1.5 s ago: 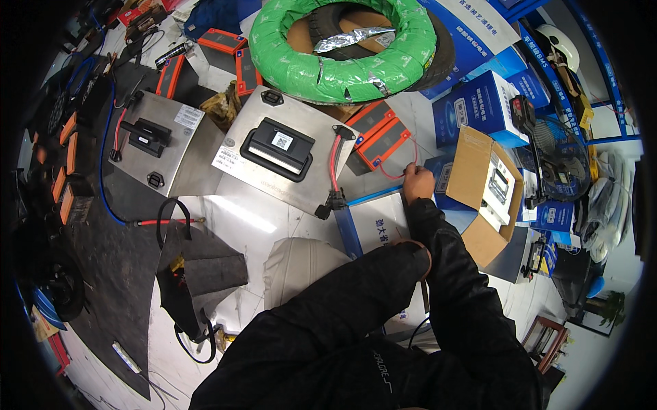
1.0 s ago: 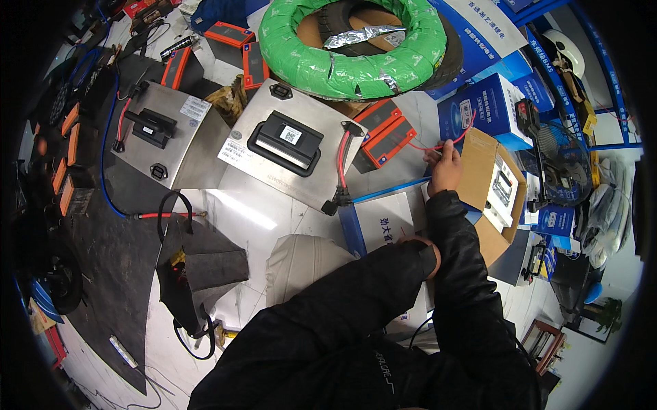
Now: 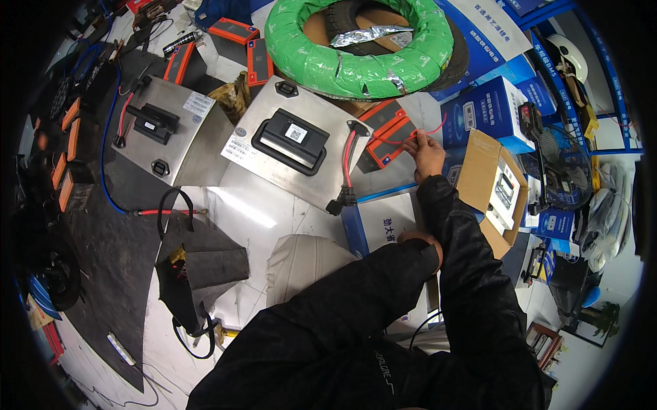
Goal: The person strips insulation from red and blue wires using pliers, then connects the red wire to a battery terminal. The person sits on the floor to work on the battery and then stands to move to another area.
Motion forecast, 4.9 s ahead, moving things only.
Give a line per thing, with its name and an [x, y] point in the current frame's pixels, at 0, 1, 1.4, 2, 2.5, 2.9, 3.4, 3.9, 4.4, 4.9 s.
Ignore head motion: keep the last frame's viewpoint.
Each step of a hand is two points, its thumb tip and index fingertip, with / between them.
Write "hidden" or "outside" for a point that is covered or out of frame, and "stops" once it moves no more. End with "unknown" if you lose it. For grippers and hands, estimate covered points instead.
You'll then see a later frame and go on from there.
red and black wire lead with connector: [416, 138] [416, 134] [407, 137] [402, 143] [402, 143] [401, 145] [394, 144] [444, 191] hidden hidden
left hand: [425, 265]/[421, 254] [422, 264]/[418, 252] [419, 264]/[412, 253] [418, 267]/[411, 258] [422, 267]/[415, 260] [418, 267]/[412, 258] [408, 262]/[405, 254] [423, 321]/[410, 312] [457, 383]/[431, 376] unknown
right hand: [421, 129]/[414, 135] [408, 128]/[407, 132] [401, 134]/[397, 140] [398, 137]/[394, 150] [396, 138]/[392, 153] [395, 140]/[392, 155] [393, 139]/[389, 151] [452, 205]/[441, 207] [530, 315]/[518, 308] [552, 378]/[542, 362]

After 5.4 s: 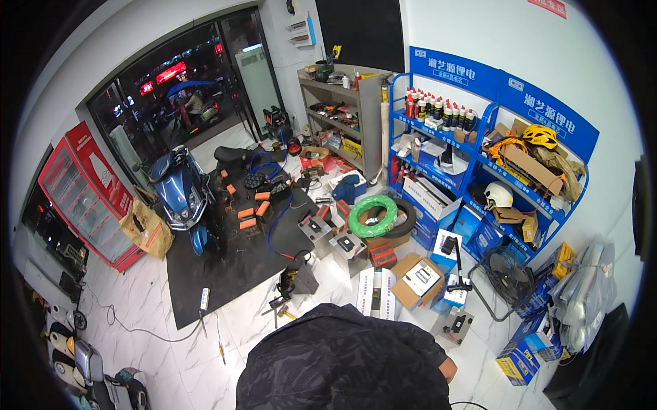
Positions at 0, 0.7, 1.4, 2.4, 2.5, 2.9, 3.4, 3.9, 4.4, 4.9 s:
left hand: [447, 403]/[443, 398] [514, 400]/[508, 395] unknown
right hand: [419, 324]/[420, 320] [471, 336]/[473, 327] unknown

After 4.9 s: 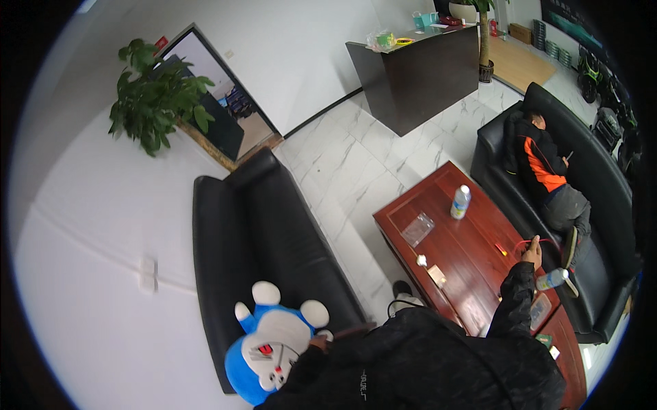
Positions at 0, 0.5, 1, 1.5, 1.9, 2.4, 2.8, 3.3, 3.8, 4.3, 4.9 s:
red and black wire lead with connector: [530, 242] [403, 132] [366, 113] [301, 90] [265, 92] [245, 97] [233, 100] [228, 91] [245, 72] stops
dark green panelled door: [214, 118] [214, 118] [214, 118] [214, 118] [214, 118] [214, 118] [214, 118] [214, 118] [190, 106] [187, 124] [194, 120]
left hand: [330, 340]/[327, 340] [309, 294]/[310, 298] [270, 227]/[272, 232] [273, 190]/[273, 196] [258, 170]/[259, 175] [243, 150]/[244, 155] [239, 152]/[240, 156] [218, 146]/[218, 150] [220, 128]/[219, 129] [220, 133]/[220, 134] [225, 122]/[225, 126]
right hand: [537, 234]/[530, 237] [401, 131]/[401, 136] [364, 109]/[367, 113] [299, 88]/[301, 90] [263, 90]/[266, 92] [244, 98]/[245, 100] [230, 103]/[233, 103] [227, 89]/[228, 91] [245, 69]/[245, 71] [239, 76]/[239, 79] [242, 78]/[244, 79]

